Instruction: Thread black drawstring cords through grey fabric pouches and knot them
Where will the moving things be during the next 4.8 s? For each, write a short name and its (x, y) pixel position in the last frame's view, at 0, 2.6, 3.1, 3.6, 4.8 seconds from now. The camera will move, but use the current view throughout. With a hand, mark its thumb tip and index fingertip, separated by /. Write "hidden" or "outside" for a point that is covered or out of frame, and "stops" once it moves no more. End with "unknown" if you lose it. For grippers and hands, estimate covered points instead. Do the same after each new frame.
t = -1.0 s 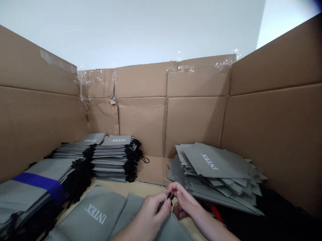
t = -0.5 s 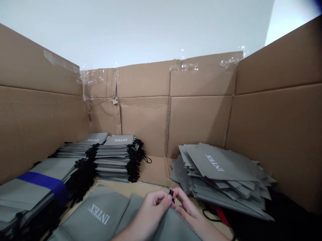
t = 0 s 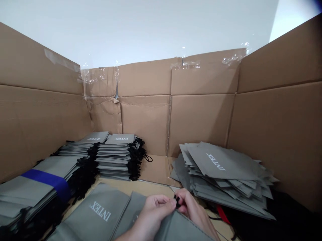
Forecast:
grey INTEX fabric pouch: (179, 231) hidden (153, 233) (161, 238) outside
knotted black drawstring cord: (177, 200) hidden hidden hidden (172, 210)

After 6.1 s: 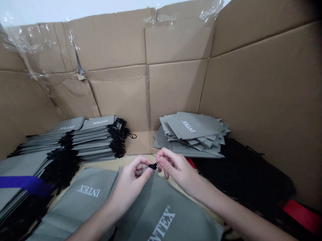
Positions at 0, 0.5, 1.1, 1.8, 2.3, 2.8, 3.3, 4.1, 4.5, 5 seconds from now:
grey INTEX fabric pouch: (161, 214) (159, 213) (145, 216) (144, 216) (141, 216) (142, 215) (145, 216) (140, 211) (134, 212) (133, 231)
knotted black drawstring cord: (153, 166) (154, 168) (156, 164) (157, 165) (157, 168) (158, 171) (155, 167) (158, 169) (153, 164) (156, 179)
left hand: (153, 168)/(152, 167) (156, 169)/(153, 164) (155, 166)/(153, 172) (154, 169)/(156, 174) (153, 170)/(153, 179) (154, 172)/(151, 184) (157, 171)/(154, 185) (158, 174)/(146, 185) (152, 166)/(144, 181) (158, 174)/(149, 193)
right hand: (156, 159)/(157, 164) (156, 162)/(159, 171) (157, 158)/(163, 168) (159, 157)/(166, 166) (155, 173)/(151, 160) (157, 175)/(155, 172) (156, 159)/(161, 175) (158, 162)/(173, 172) (153, 165)/(152, 167) (153, 183)/(161, 180)

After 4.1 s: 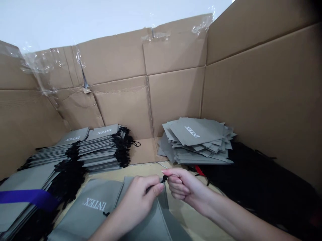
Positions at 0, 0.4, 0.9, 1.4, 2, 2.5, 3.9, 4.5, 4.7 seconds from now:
grey INTEX fabric pouch: (148, 226) (142, 227) outside outside (145, 236) (153, 219) (141, 235) outside outside
knotted black drawstring cord: (164, 179) (158, 174) (162, 187) (172, 208) (167, 191) (169, 197) stops
left hand: (164, 184)/(153, 196) (158, 177)/(150, 193) (164, 185)/(156, 206) (168, 202)/(156, 233) (165, 195)/(168, 207) (166, 199)/(170, 204) (166, 197)/(167, 207) (165, 199)/(166, 209) (167, 206)/(166, 213)
right hand: (164, 172)/(180, 182) (158, 175)/(158, 177) (159, 195)/(168, 191) (173, 222)/(183, 216) (165, 190)/(164, 194) (165, 192)/(173, 202) (165, 189)/(169, 206) (171, 185)/(170, 199) (160, 199)/(167, 212)

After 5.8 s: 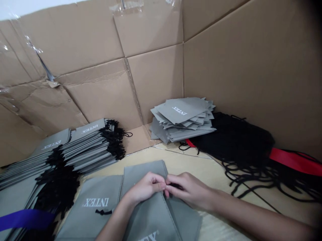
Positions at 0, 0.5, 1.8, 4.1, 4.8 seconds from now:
grey INTEX fabric pouch: (151, 222) (156, 216) (92, 198) (103, 196) (111, 200)
grey INTEX fabric pouch: (140, 174) (140, 174) (157, 223) (155, 202) (155, 192)
knotted black drawstring cord: (171, 185) (171, 182) (103, 238) (103, 238) (66, 202)
left hand: (171, 185)/(169, 198) (174, 183)/(169, 199) (87, 221)/(94, 213) (74, 215)/(78, 217) (60, 220)/(62, 220)
right hand: (166, 189)/(167, 195) (172, 183)/(177, 190) outside/(159, 224) (145, 194)/(136, 185) (77, 197)/(77, 195)

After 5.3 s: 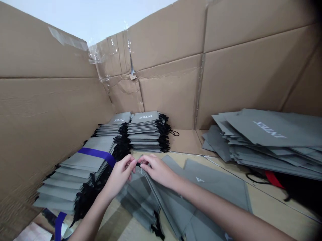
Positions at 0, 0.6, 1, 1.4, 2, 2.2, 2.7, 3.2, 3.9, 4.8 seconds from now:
grey INTEX fabric pouch: (171, 194) (185, 209) (159, 200) (167, 211) (169, 215) (168, 216) (169, 217) (169, 215) (170, 216) (169, 220)
knotted black drawstring cord: (139, 164) (148, 174) (132, 165) (136, 170) (140, 174) (141, 176) (141, 174) (141, 173) (142, 176) (143, 175)
left hand: (138, 161)/(136, 169) (142, 166)/(140, 177) (128, 161)/(125, 171) (136, 166)/(136, 176) (142, 173)/(138, 181) (140, 173)/(134, 181) (139, 172)/(135, 180) (135, 171)/(135, 181) (139, 173)/(134, 186) (140, 175)/(134, 187)
right hand: (140, 166)/(137, 165) (142, 175)/(145, 179) (148, 167)/(149, 165) (135, 174)/(138, 175) (137, 180)/(141, 177) (137, 181)/(140, 179) (139, 180)/(137, 179) (140, 178)/(140, 176) (139, 181)/(136, 179) (142, 177)/(141, 180)

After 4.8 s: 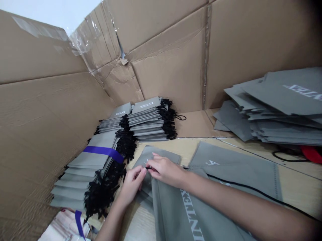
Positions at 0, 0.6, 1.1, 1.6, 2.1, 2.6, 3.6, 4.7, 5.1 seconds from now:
grey INTEX fabric pouch: (184, 212) (182, 208) (181, 206) (179, 198) (188, 196) (177, 214) (198, 215) (157, 169) (154, 173)
knotted black drawstring cord: (149, 168) (149, 173) (146, 171) (152, 139) (156, 136) (167, 146) hidden (132, 133) (164, 193)
black drawstring cord: (244, 186) (244, 186) (244, 186) (244, 186) (244, 186) (244, 186) (244, 186) (244, 186) (222, 183)
left hand: (146, 168)/(142, 180) (144, 169)/(140, 184) (144, 166)/(140, 183) (140, 171)/(141, 168) (151, 206)/(163, 210) (163, 149)/(162, 160) (225, 186)/(219, 192) (136, 143)/(136, 138) (151, 190)/(156, 188)
right hand: (150, 170)/(148, 172) (144, 177)/(148, 182) (146, 172)/(151, 178) (154, 145)/(157, 153) (158, 139)/(159, 149) (177, 130)/(171, 140) (218, 173)/(237, 199) (229, 162)/(234, 174) (219, 180)/(223, 183)

